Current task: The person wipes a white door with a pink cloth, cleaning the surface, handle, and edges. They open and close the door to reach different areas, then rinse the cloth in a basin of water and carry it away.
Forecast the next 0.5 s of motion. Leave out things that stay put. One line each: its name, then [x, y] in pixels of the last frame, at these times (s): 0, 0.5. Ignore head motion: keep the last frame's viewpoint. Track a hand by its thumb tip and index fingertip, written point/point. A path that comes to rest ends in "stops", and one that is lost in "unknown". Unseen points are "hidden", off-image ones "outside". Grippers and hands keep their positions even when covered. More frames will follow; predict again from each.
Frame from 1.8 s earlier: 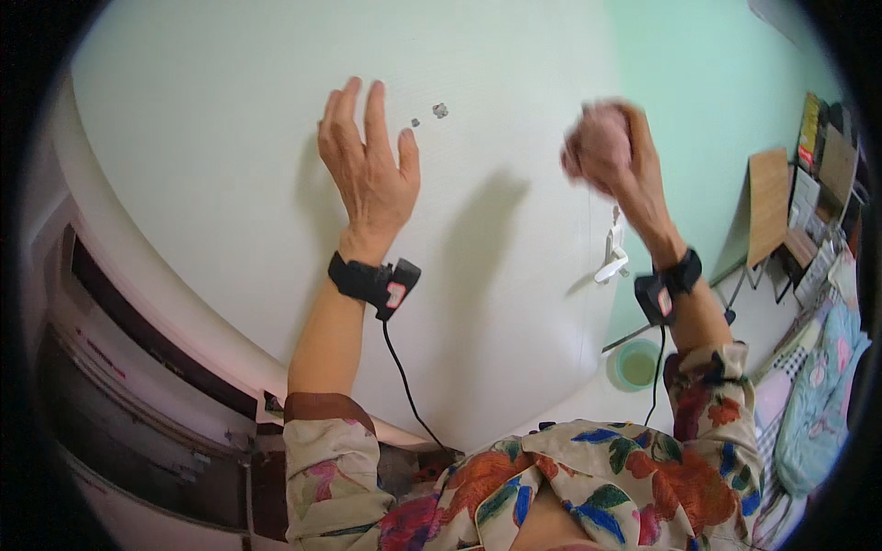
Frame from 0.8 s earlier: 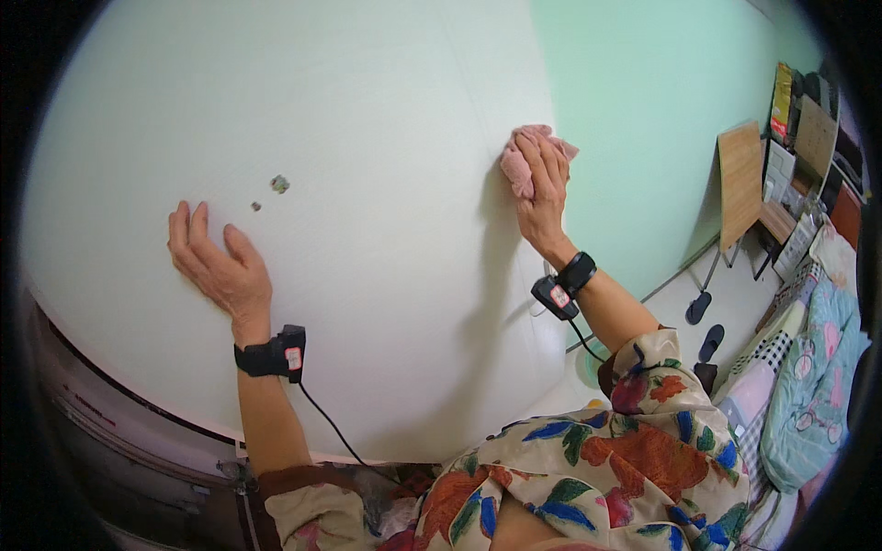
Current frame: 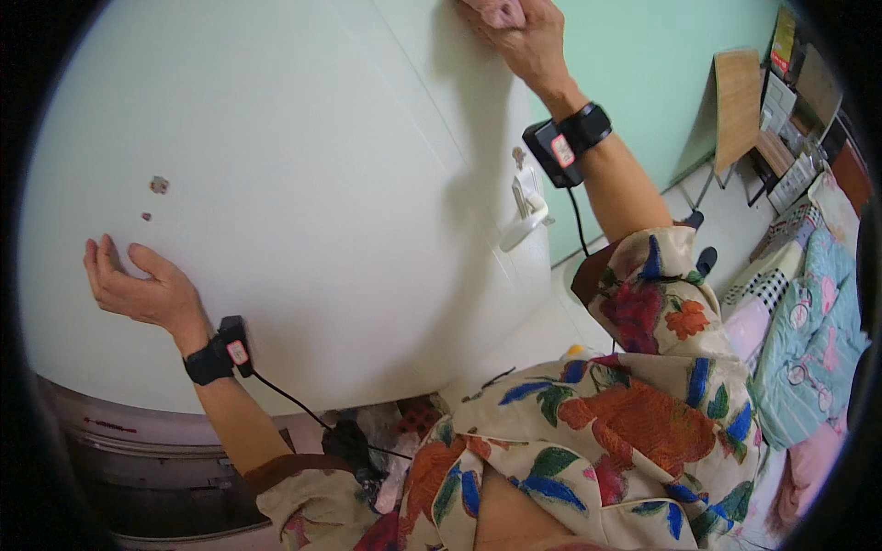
pink cloth: [499, 12] [564, 87]
right hand: [482, 16]/outside [530, 105]/[560, 66]

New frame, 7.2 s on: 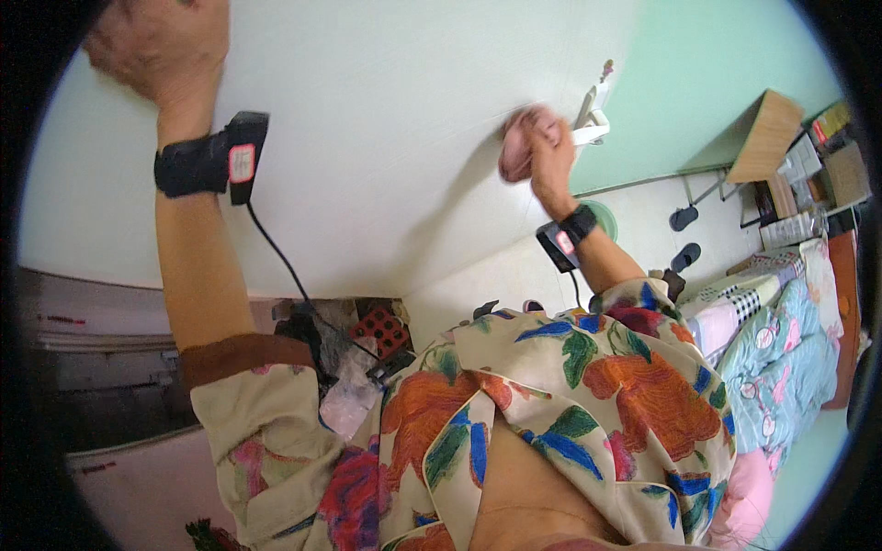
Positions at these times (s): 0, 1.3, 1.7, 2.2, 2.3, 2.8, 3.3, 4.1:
pink cloth: [524, 141] [442, 59] outside hidden hidden [305, 110] [453, 194] [564, 174]
right hand: [528, 130]/[537, 117] [443, 84]/[408, 70] outside unknown

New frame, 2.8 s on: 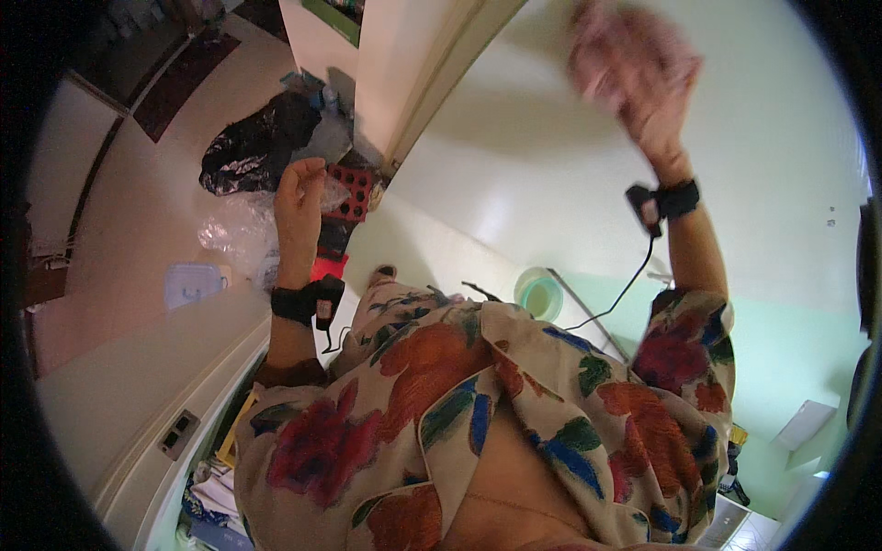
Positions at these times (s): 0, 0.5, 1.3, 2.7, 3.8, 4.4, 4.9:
pink cloth: [620, 55] [529, 181] [593, 255] [562, 221] [579, 235] [546, 228] [492, 230]
left hand: [321, 174]/[322, 162] [298, 244]/[299, 231] [595, 268]/[586, 252] [553, 223]/[555, 227] [568, 232]/[573, 240] [536, 231]/[540, 229] [489, 237]/[490, 233]
right hand: [597, 78]/[590, 44] [529, 196]/[515, 184] [611, 270]/[589, 255] [553, 326]/[555, 322] [534, 331]/[537, 326] [527, 349]/[528, 345] [533, 351]/[533, 346]

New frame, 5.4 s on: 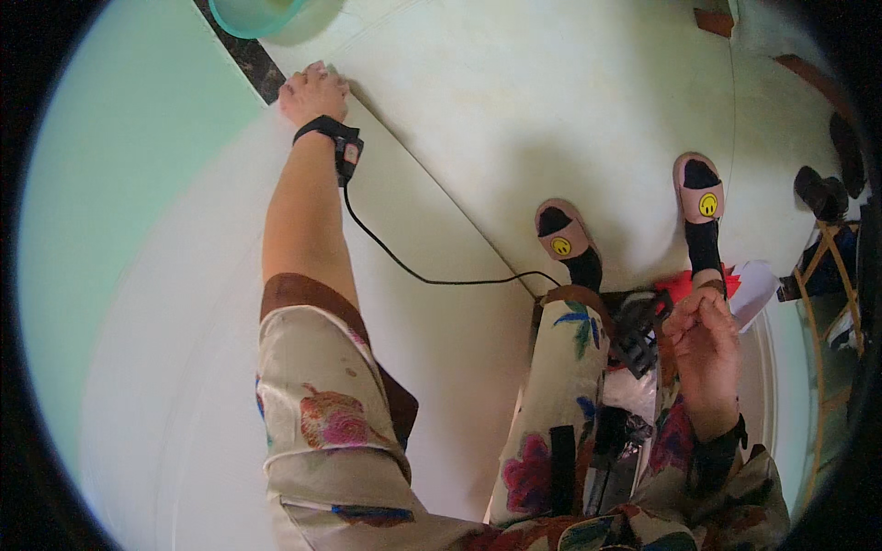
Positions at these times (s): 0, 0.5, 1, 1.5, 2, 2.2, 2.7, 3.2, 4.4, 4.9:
pink cloth: [311, 83] [463, 259] [478, 243] [478, 224] [446, 201] [500, 292] [309, 322] [392, 483] hidden hidden
white door: [248, 331] [248, 331] [248, 331] [248, 331] [248, 331] [248, 331] [248, 331] [248, 331] [248, 331] outside
left hand: [344, 92]/[331, 82] [479, 271]/[476, 256] [489, 254]/[486, 245] [493, 247]/[489, 223] [465, 228]/[461, 212] [511, 295]/[509, 285] [354, 341]/[331, 321] [412, 491]/[399, 479] unknown
right hand: [707, 298]/[690, 307] [717, 303]/[701, 305] [723, 313]/[710, 320] [722, 302]/[706, 312] [705, 330]/[693, 339] [728, 341]/[715, 348] [733, 394]/[715, 400] unknown

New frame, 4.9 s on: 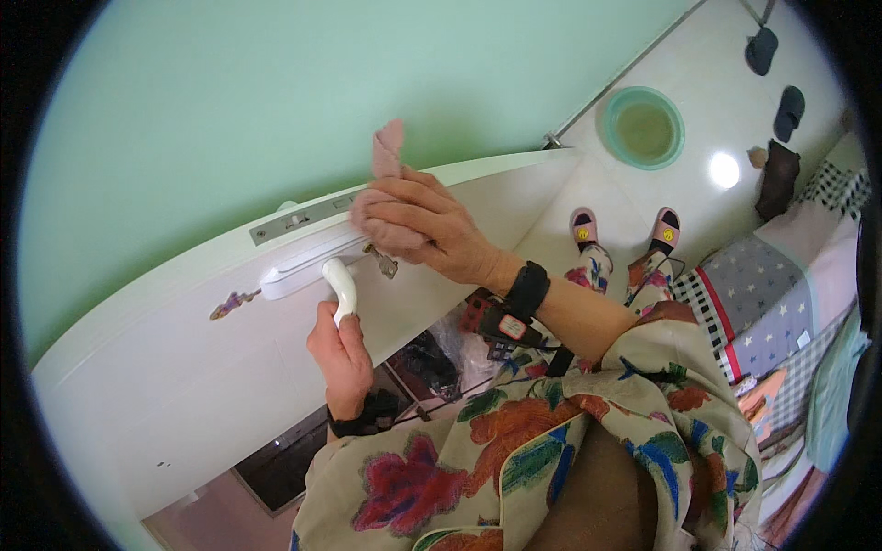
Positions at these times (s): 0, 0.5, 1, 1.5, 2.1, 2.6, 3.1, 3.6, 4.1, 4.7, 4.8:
pink cloth: [386, 207] [387, 213] [532, 176] [520, 177] [466, 195] [424, 224] [473, 265] [516, 328] [400, 376] [433, 328] [438, 308]
white door: [241, 358] [241, 358] [359, 303] [384, 310] [384, 310] [384, 310] [289, 290] [304, 229] [302, 217] [277, 283] [241, 294]
left hand: [345, 306]/[348, 315] [341, 325]/[352, 332] [305, 382]/[322, 361] [345, 365]/[346, 361] [357, 357]/[360, 358] [338, 341]/[330, 328] [344, 293]/[330, 271] [369, 275]/[361, 276] [369, 278]/[367, 280] [362, 288]/[359, 278] [366, 281]/[369, 273]
right hand: [395, 234]/[381, 202] [396, 244]/[381, 221] [510, 178]/[512, 168] [520, 189]/[512, 181] [459, 217]/[453, 198] [426, 209]/[412, 204] [451, 250]/[452, 231] [496, 321]/[509, 282] [376, 379]/[372, 337] [393, 330]/[391, 283] [375, 300]/[375, 250]

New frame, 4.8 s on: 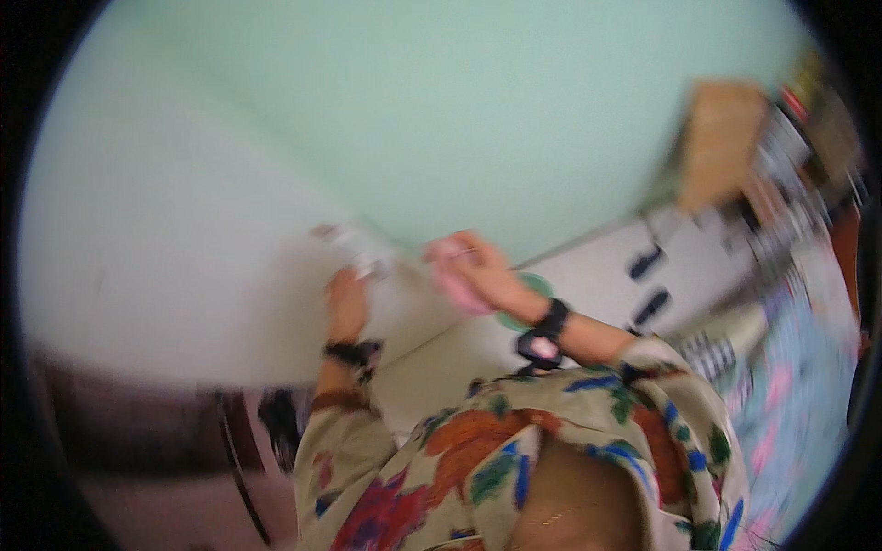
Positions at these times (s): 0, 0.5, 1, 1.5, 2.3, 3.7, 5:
pink cloth: [459, 275] [230, 73] [289, 198] [69, 113] [265, 303] [287, 248] [71, 330]
white door: [186, 241] [191, 205] [152, 219] [122, 251] [119, 357] [253, 434] [236, 466]
left hand: [360, 280]/[359, 279] [378, 262]/[375, 260] [380, 276]/[363, 273] [374, 303]/[350, 303] [376, 384]/[344, 374] [243, 528]/[239, 538] outside
right hand: [444, 257]/[440, 246] [226, 88]/[225, 40] [282, 202]/[269, 162] unknown

